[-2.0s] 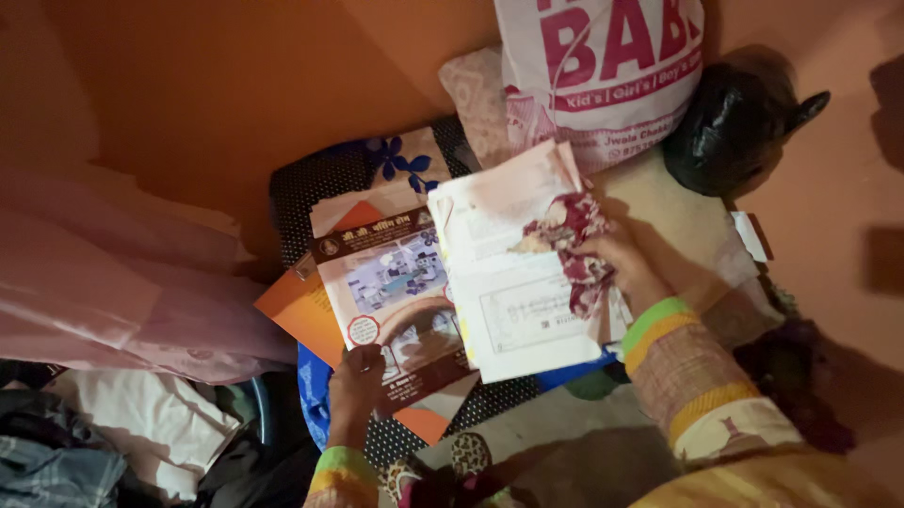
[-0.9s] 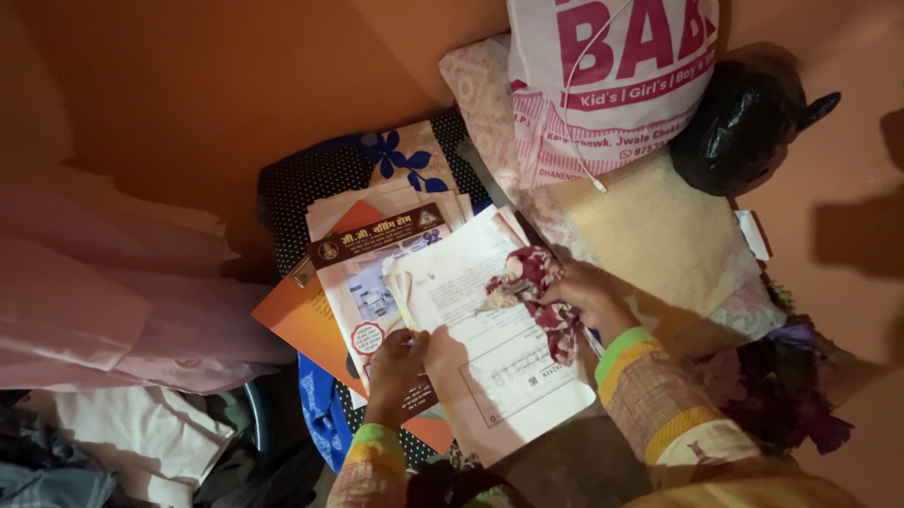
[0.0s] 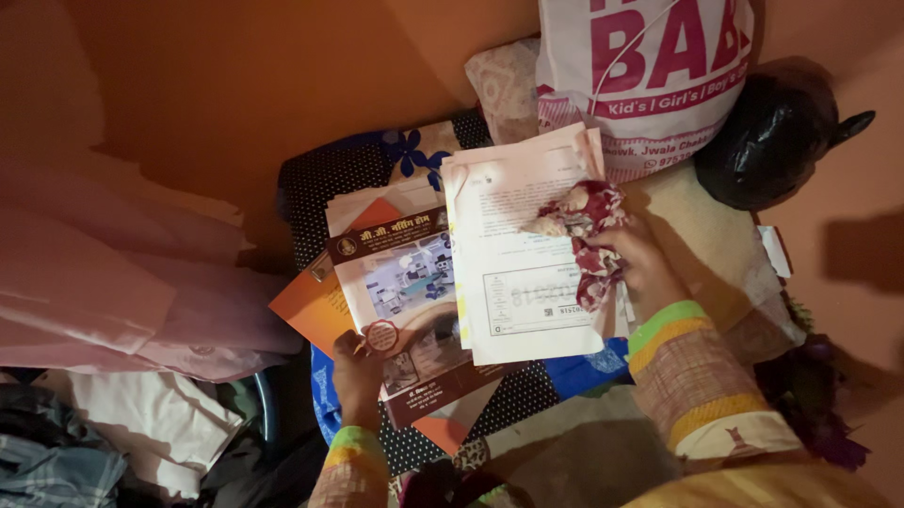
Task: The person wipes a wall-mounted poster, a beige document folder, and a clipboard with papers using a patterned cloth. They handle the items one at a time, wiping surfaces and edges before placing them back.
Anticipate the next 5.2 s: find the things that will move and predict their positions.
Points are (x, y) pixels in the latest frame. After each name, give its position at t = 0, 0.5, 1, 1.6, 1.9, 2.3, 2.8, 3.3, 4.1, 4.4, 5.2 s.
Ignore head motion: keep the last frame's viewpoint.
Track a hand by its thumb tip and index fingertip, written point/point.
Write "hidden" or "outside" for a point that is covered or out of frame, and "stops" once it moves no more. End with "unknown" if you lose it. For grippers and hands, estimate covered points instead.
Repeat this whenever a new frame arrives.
maroon and white patterned cloth: (588, 233) (578, 236) (468, 280) (433, 239) (382, 266) (435, 294) (420, 307) (443, 293) (496, 307) (492, 313) (531, 290)
stack of white printed papers: (528, 247) (522, 256) (419, 306) (398, 308) (405, 297) (405, 297) (405, 297) (405, 297) (405, 297) (410, 297) (431, 230)
maroon and white printed folder: (410, 310) (408, 311) (364, 235) (348, 226) (348, 226) (348, 226) (348, 226) hidden hidden hidden (394, 246)
white exam paper numbered 202518: (525, 250) (519, 259) (419, 308) (398, 311) (402, 300) (402, 300) (402, 300) (402, 300) (402, 300) (410, 300) hidden
left hand: (378, 350)/(355, 337) (365, 346)/(354, 337) (369, 342)/(353, 334) (366, 343)/(336, 334) (365, 347)/(322, 301) (364, 346)/(327, 298) (367, 339)/(332, 291) (368, 333)/(330, 291) (373, 319)/(339, 305) (392, 318)/(376, 312) (393, 299)/(401, 254)
right hand: (589, 239)/(589, 215) (581, 244)/(580, 221) (479, 277)/(476, 250) (443, 254)/(449, 210) (374, 306)/(349, 264) (445, 328)/(435, 320) (419, 352)/(392, 332) (426, 337)/(412, 310) (494, 348)/(480, 312) (492, 351)/(478, 320) (531, 281)/(539, 259)

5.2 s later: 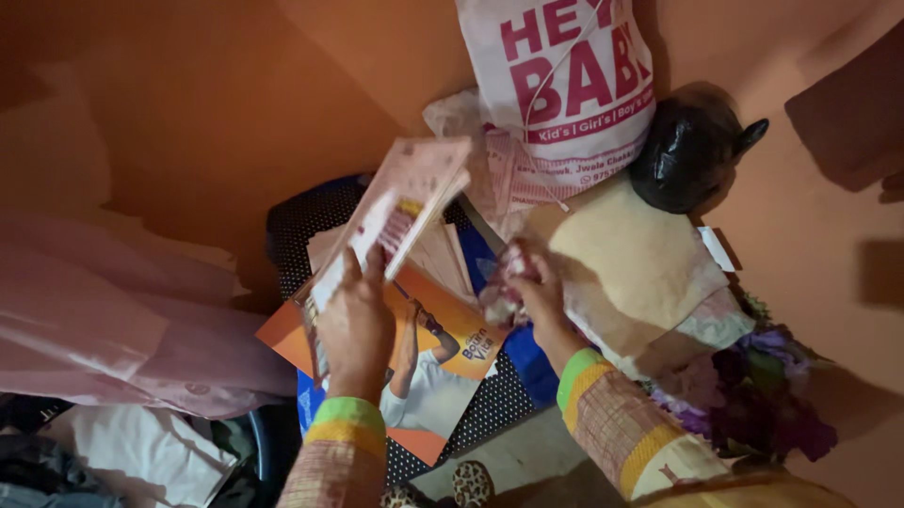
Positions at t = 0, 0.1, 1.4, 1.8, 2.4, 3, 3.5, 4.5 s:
maroon and white patterned cloth: (508, 285) (513, 281) (400, 296) (458, 257) (384, 242) (338, 295) (433, 302) (439, 263)
stack of white printed papers: (395, 223) (393, 265) hidden hidden hidden hidden hidden (390, 244)
maroon and white printed folder: (374, 247) (385, 279) (379, 316) (377, 314) (377, 314) (377, 314) (377, 314) (369, 247)
left hand: (367, 290)/(373, 248) (383, 306)/(385, 267) (384, 357)/(371, 313) (382, 361)/(372, 319) (395, 368)/(383, 330) (399, 376)/(391, 358) (402, 364)/(392, 332) (383, 304)/(374, 276)
right hand: (508, 276)/(515, 256) (517, 266)/(530, 242) (392, 350)/(375, 324) (459, 290)/(443, 268) (402, 283)/(361, 259) (362, 332)/(330, 330) (421, 354)/(411, 331) (430, 327)/(422, 284)

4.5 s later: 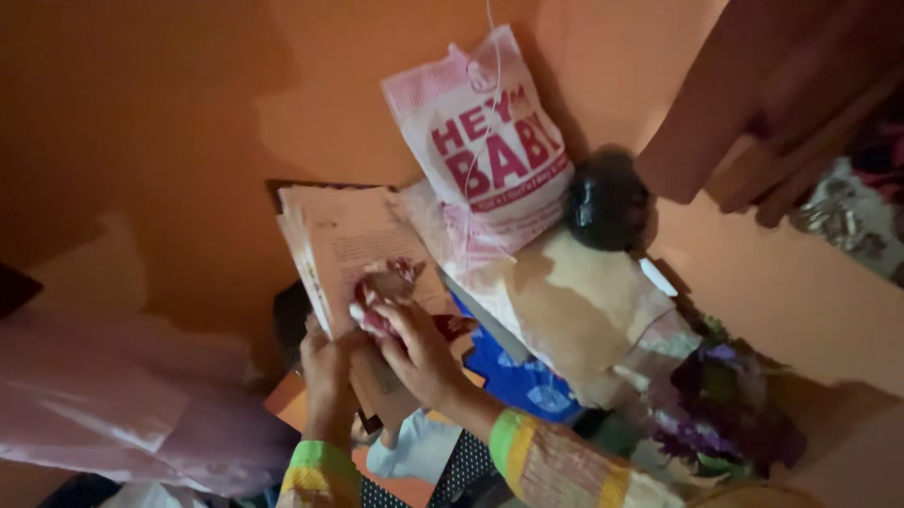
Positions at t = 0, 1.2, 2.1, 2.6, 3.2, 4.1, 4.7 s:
maroon and white patterned cloth: (388, 294) hidden outside hidden hidden hidden hidden
stack of white printed papers: (360, 282) (483, 488) hidden hidden hidden hidden hidden
maroon and white printed folder: (364, 303) (517, 359) hidden hidden hidden hidden hidden
white exam paper numbered 202518: (364, 282) (490, 389) outside hidden hidden hidden hidden
left hand: (357, 328)/(354, 310) (401, 435)/(412, 363) outside unknown
right hand: (380, 338)/(376, 306) (623, 458)/(612, 354) unknown

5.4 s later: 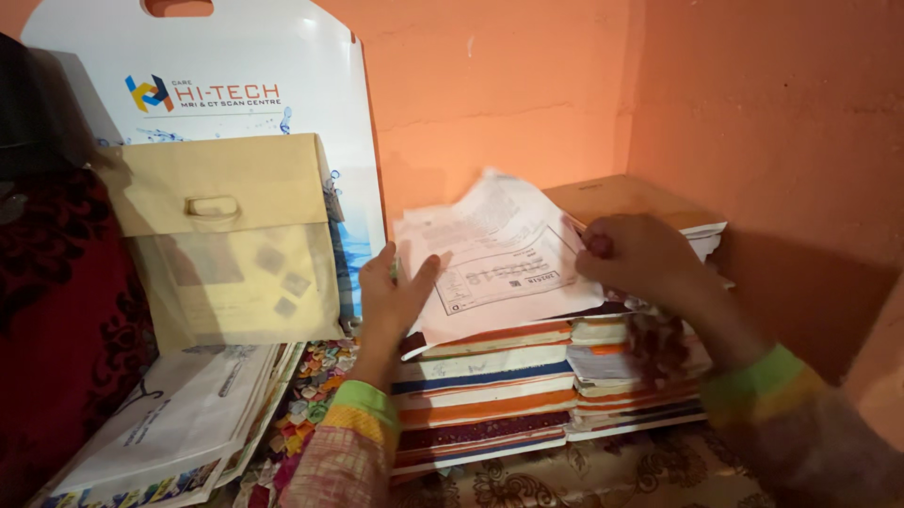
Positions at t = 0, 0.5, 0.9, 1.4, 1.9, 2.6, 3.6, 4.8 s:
maroon and white patterned cloth: (650, 325) (628, 313) (620, 301) (604, 240) (508, 239) (385, 239) (459, 269) (541, 264)
white exam paper numbered 202518: (497, 260) (476, 199) (469, 203) (445, 186) (263, 271) (219, 271) (290, 288) (409, 261)
left hand: (438, 260)/(413, 258) (416, 256)/(410, 257) (404, 252)/(403, 263) (371, 261)/(329, 241) (349, 233)/(292, 123) (56, 187)/(57, 186) (47, 185)/(125, 212) (216, 175)/(285, 188)
right hand: (579, 260)/(593, 260) (595, 247)/(598, 247) (584, 230)/(579, 222) (556, 163)/(553, 153) (398, 183)/(381, 178) (325, 173)/(347, 149) (376, 210)/(393, 232) (479, 212)/(496, 233)

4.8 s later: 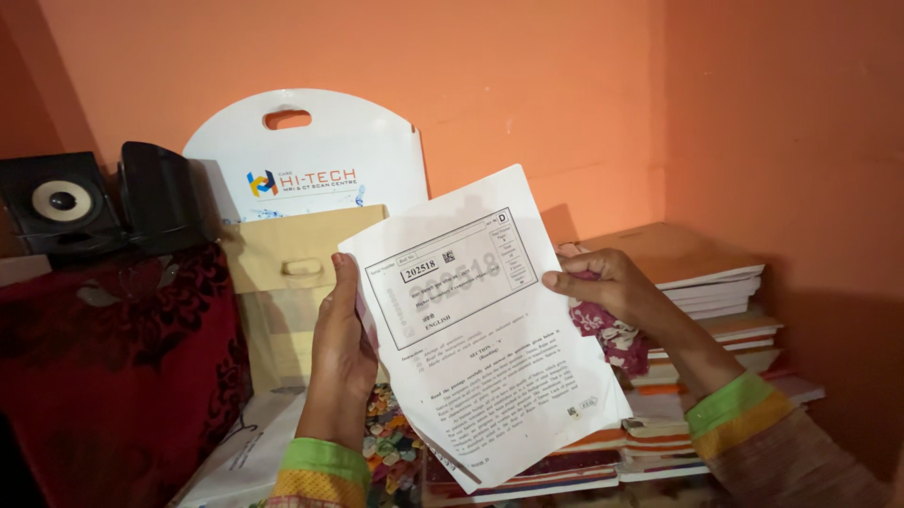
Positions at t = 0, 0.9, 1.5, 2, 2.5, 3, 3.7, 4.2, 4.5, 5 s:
maroon and white patterned cloth: (607, 327) (638, 325) (647, 315) (692, 354) (701, 359) (684, 358) (709, 362) (701, 346) (640, 341) (480, 393)
stack of white printed papers: (588, 313) (588, 313) (588, 313) (588, 313) (608, 312) (592, 310) (583, 308) (584, 310) (561, 313) (560, 333)
white exam paper numbered 202518: (484, 325) (534, 313) (532, 329) (554, 328) (576, 328) (571, 322) (571, 314) (578, 312) (558, 313) (557, 332)
left hand: (338, 256)/(383, 265) (446, 293)/(441, 289) (470, 327)/(456, 310) (508, 332)/(477, 319) (514, 327)/(490, 320) (497, 322)/(488, 319) (557, 358)/(521, 315) (577, 391)/(540, 327) (590, 384)/(540, 317) (403, 355)/(421, 343)
right hand: (546, 280)/(562, 299) (588, 268)/(588, 287) (613, 252)/(616, 252) (632, 307)/(640, 304) (630, 336)/(631, 313) (648, 393)/(626, 334) (658, 368)/(648, 339) (651, 339)/(643, 316) (617, 338)/(611, 329) (440, 374)/(431, 345)

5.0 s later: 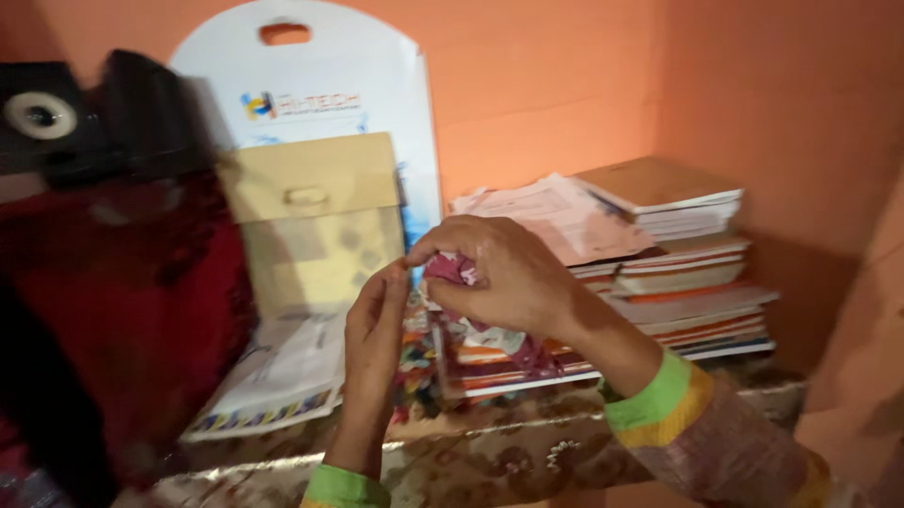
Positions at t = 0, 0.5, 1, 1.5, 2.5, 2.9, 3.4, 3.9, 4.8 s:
maroon and white patterned cloth: (473, 303) (207, 451) outside hidden hidden hidden hidden hidden hidden
left hand: (397, 272)/(416, 258) (179, 452)/(202, 406) outside unknown
right hand: (433, 288)/(422, 261) (153, 492)/(159, 409) outside unknown

